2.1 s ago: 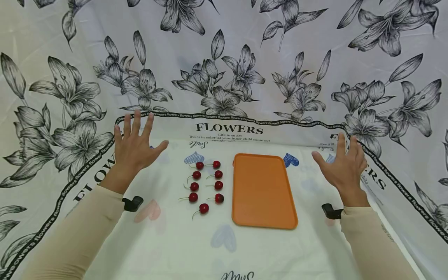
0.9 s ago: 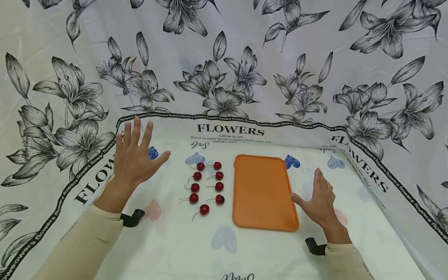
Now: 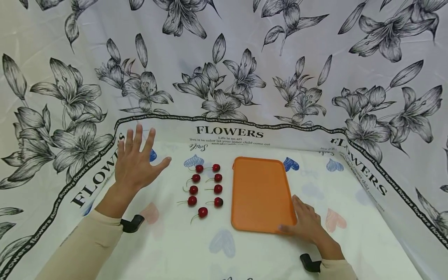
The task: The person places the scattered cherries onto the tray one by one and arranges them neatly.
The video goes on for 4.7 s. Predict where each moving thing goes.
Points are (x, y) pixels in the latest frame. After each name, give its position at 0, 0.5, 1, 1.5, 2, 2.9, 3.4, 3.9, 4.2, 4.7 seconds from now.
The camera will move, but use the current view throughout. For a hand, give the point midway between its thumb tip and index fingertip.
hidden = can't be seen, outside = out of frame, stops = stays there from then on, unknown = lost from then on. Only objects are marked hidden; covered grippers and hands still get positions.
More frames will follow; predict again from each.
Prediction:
left hand: (154, 144) (151, 146) (153, 152) (158, 159) (167, 169) (180, 200) (188, 215) stops
right hand: (283, 211) (283, 218) stops

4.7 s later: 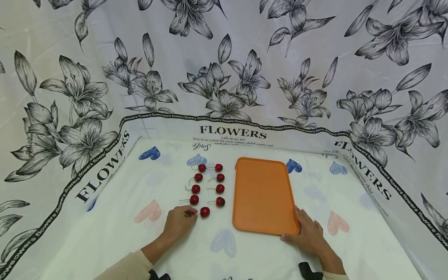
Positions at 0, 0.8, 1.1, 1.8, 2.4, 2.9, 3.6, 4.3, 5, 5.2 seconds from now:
red cherry: (205, 212) (222, 189) (241, 185) (268, 175) (275, 172) (275, 168) (277, 167) stops
left hand: (191, 216) (209, 192) (228, 186) (255, 176) (264, 171) (264, 167) (268, 165) (270, 165) (267, 157) (264, 148)

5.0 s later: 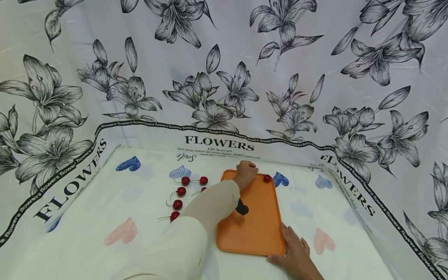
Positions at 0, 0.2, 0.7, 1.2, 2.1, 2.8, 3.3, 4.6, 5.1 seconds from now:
left hand: (254, 169) (252, 160) (243, 152) (226, 160) (178, 190) (157, 204) (160, 211) (159, 220) (162, 209)

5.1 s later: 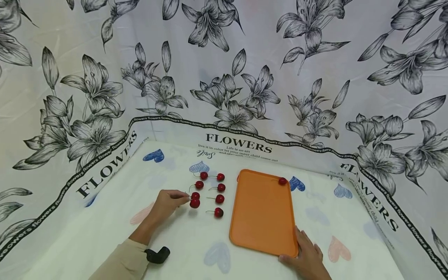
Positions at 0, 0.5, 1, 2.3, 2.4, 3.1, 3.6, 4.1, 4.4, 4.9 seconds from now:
red cherry: (195, 203) (221, 191) (260, 192) (283, 188) (284, 188) (286, 186) (287, 187) (286, 191) stops
left hand: (183, 199) (209, 188) (249, 188) (275, 188) (275, 188) (276, 187) (277, 187) (273, 185) (272, 180) (268, 173)

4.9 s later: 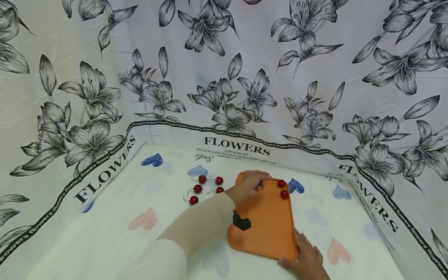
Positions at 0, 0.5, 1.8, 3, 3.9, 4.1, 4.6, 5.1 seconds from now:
dark red cherry: hidden (217, 216) (217, 216) (218, 216) (253, 213) (265, 212) (281, 208) (284, 202)
left hand: (266, 175) (244, 176) (206, 209) (207, 214) (241, 213) (255, 212) (273, 207) (276, 202)

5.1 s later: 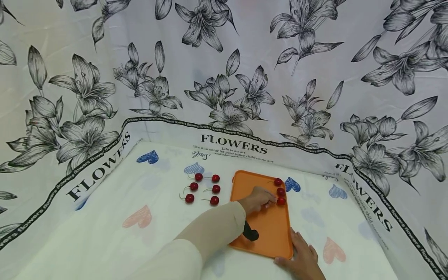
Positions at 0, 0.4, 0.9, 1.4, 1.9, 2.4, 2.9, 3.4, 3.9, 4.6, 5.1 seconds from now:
left hand: (272, 201) (271, 197) (272, 195) (272, 194) (270, 194) (264, 180) (234, 171) (206, 175) (187, 181) (179, 190) (179, 196)

